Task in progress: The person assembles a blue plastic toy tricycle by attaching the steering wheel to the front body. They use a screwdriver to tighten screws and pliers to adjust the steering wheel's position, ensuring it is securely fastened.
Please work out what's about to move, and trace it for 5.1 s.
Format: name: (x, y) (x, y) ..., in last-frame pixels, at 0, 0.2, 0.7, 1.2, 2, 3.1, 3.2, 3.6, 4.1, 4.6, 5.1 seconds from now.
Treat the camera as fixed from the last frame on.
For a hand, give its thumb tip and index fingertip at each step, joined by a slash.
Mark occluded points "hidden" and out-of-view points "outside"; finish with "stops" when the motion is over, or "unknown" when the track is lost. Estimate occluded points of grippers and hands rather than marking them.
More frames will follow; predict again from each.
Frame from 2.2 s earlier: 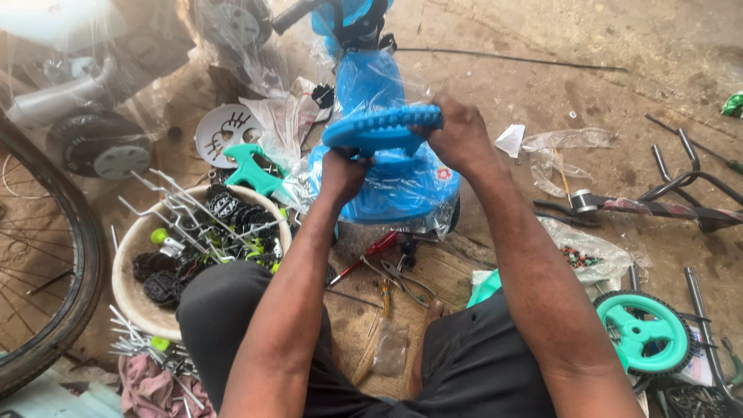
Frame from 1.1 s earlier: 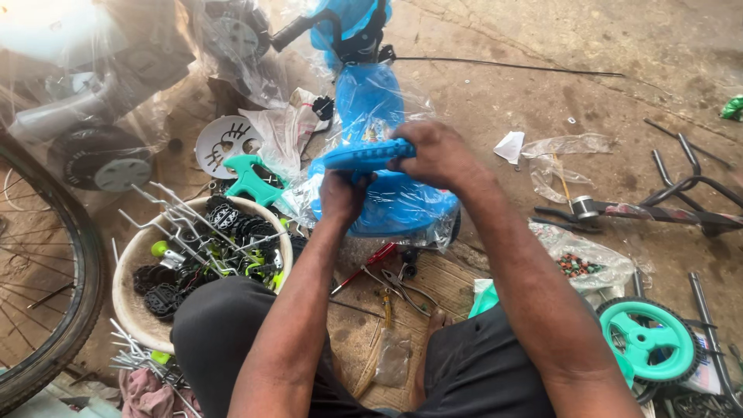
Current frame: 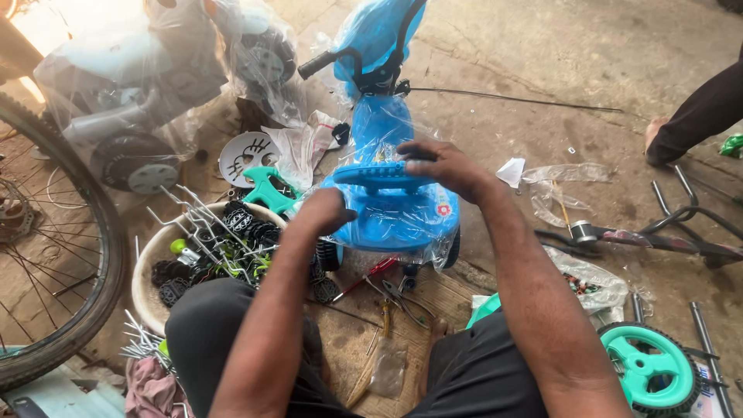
blue plastic backrest with ridged edge: (383, 176) (389, 176) (399, 181) (399, 178) (395, 176) (387, 176) (385, 173) (381, 169) (389, 173) (384, 170) (384, 164)
left hand: (353, 220)/(339, 216) (367, 168)/(357, 150) (380, 179)/(390, 174) (385, 179)/(394, 175) (399, 188)/(392, 166) (381, 153)/(382, 165) (378, 154)/(381, 165) (375, 146)/(375, 156) (377, 147)/(376, 159) (376, 150)/(370, 151) (371, 160)/(366, 154)
right hand: (406, 169)/(397, 149) (411, 160)/(399, 159) (411, 137)/(414, 132) (408, 143)/(410, 148) (406, 155)/(406, 157) (386, 147)/(389, 148) (390, 146)/(391, 149) (380, 149)/(389, 152) (388, 167)/(399, 160) (388, 163)/(398, 156) (395, 157)/(404, 155)

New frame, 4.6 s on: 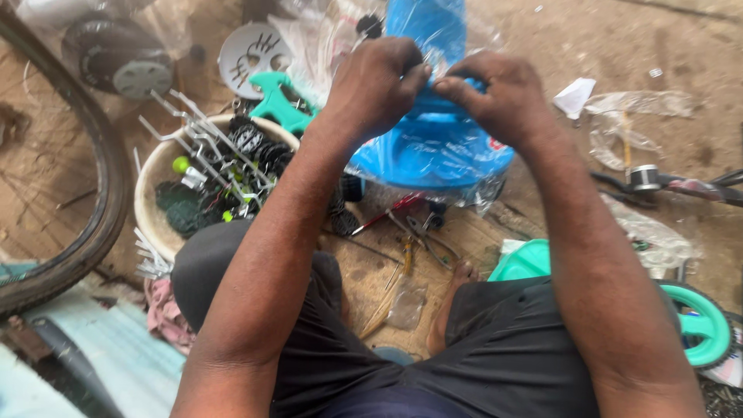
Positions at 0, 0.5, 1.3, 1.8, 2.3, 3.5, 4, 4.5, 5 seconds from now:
blue plastic backrest with ridged edge: (430, 99) (430, 89) (459, 102) (457, 108) (458, 106) (456, 105) (465, 110) (452, 107) (449, 105)
left hand: (422, 68)/(413, 68) (413, 83)/(406, 72) (454, 97)/(450, 76) (464, 82)/(438, 97) (458, 79)/(440, 101) (459, 87)/(435, 107) (467, 93)/(434, 103) (433, 128)/(425, 96) (433, 120)/(420, 100)
right hand: (437, 88)/(450, 77) (448, 81)/(459, 76) (473, 64)/(471, 82) (472, 71)/(465, 88) (476, 68)/(474, 83) (491, 63)/(481, 79) (496, 64)/(485, 77) (468, 122)/(476, 94) (465, 117)/(481, 89)

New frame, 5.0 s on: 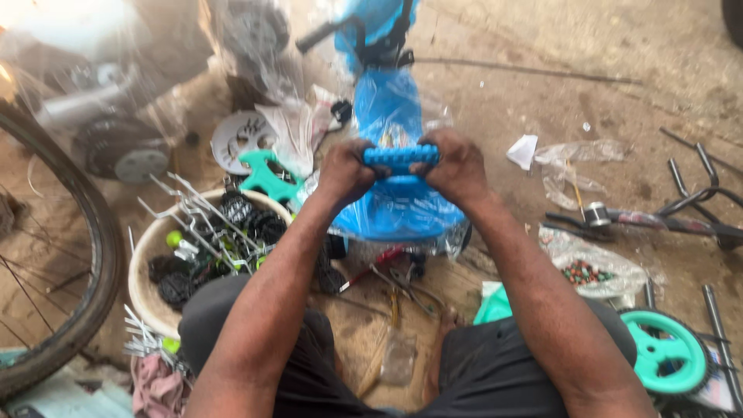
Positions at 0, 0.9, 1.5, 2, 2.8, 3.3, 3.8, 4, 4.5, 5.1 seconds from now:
left hand: (388, 170)/(377, 154) (383, 168)/(374, 146) (365, 172)/(365, 139) (342, 145)/(337, 105) (359, 166)/(352, 132) (405, 154)/(392, 151) (404, 163)/(391, 146) (396, 168)/(390, 142) (389, 164)/(388, 148) (398, 165)/(402, 141)
right hand: (414, 165)/(422, 143) (429, 164)/(425, 124) (434, 161)/(426, 121) (480, 149)/(447, 115) (464, 172)/(463, 140) (445, 166)/(443, 141) (443, 165)/(441, 145) (438, 166)/(441, 137) (433, 164)/(447, 133) (434, 165)/(446, 132)

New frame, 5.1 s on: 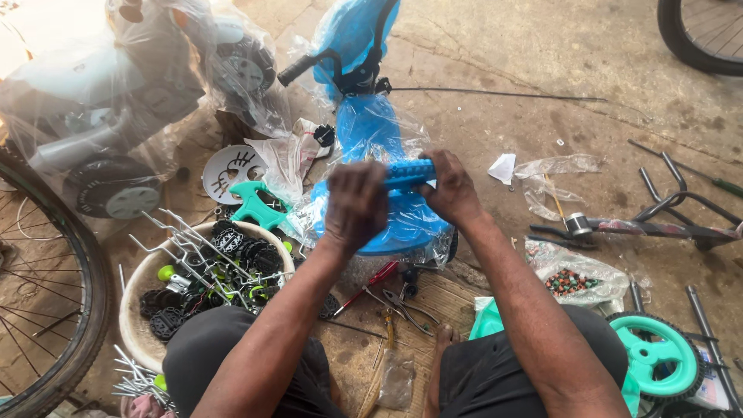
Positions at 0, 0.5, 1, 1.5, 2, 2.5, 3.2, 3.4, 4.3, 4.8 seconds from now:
blue plastic backrest with ridged edge: (395, 175) (378, 177) (380, 160) (361, 137) (378, 149) (388, 143) (394, 147) (393, 150) stops
left hand: (381, 188)/(383, 166) (398, 189)/(400, 182) (393, 177)/(394, 163) (382, 155)/(380, 131) (393, 167)/(399, 144) (400, 164)/(399, 146) (402, 171)/(400, 159) (404, 172)/(401, 160) (406, 180)/(406, 159) (409, 181)/(405, 163)
right hand: (417, 186)/(424, 155) (429, 184)/(417, 156) (449, 166)/(427, 133) (455, 181)/(433, 164) (444, 189)/(434, 171) (449, 194)/(440, 176) (449, 192)/(436, 178) (450, 175)/(455, 174) (439, 164)/(445, 147) (447, 167)/(450, 147)

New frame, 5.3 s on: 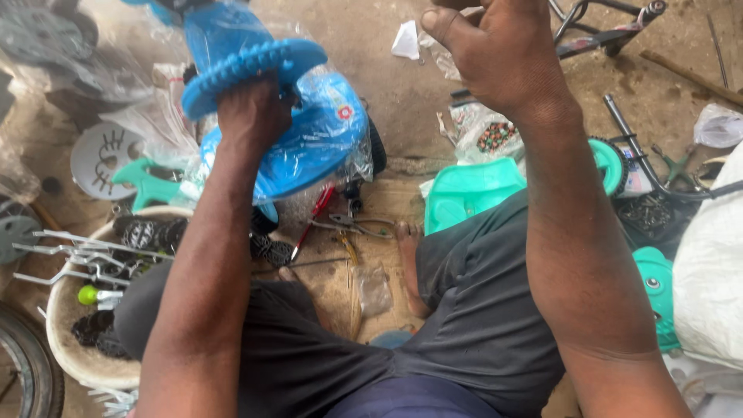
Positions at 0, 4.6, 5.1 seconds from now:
blue plastic backrest with ridged edge: (255, 72) (220, 82) (219, 78)
left hand: (296, 97)/(279, 70) (252, 89)/(257, 65) (242, 80)/(256, 63)
right hand: (428, 19)/(439, 3) (328, 47)/(329, 59) (333, 43)/(337, 55)

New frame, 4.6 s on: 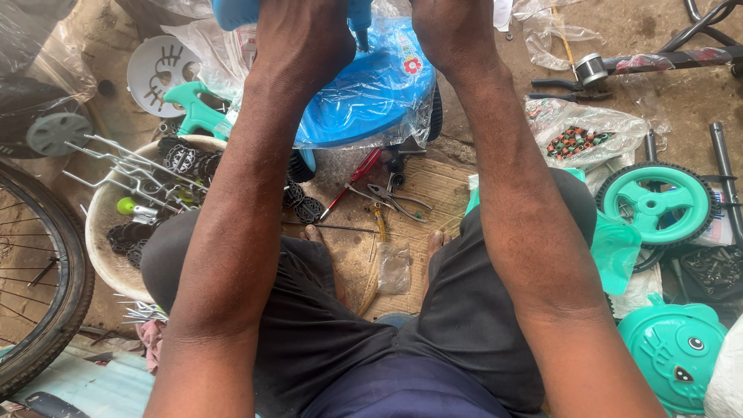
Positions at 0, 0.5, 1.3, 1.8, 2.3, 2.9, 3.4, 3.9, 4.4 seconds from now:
blue plastic backrest with ridged edge: (296, 7) (296, 1) (309, 7) (316, 3) outside (330, 6) (327, 11) (329, 8) (331, 7)
left hand: (329, 22)/outside (321, 9)/outside (329, 22)/outside (330, 27)/(341, 6) (354, 39)/(350, 5) (342, 45)/(353, 22) (362, 44)/(352, 24) (348, 47)/(350, 26) (361, 49)/(354, 33)
right hand: outside/(422, 3) outside/(431, 1) (404, 11)/outside (397, 12)/outside (400, 8)/outside (402, 14)/outside (405, 21)/outside (411, 21)/outside (421, 15)/outside

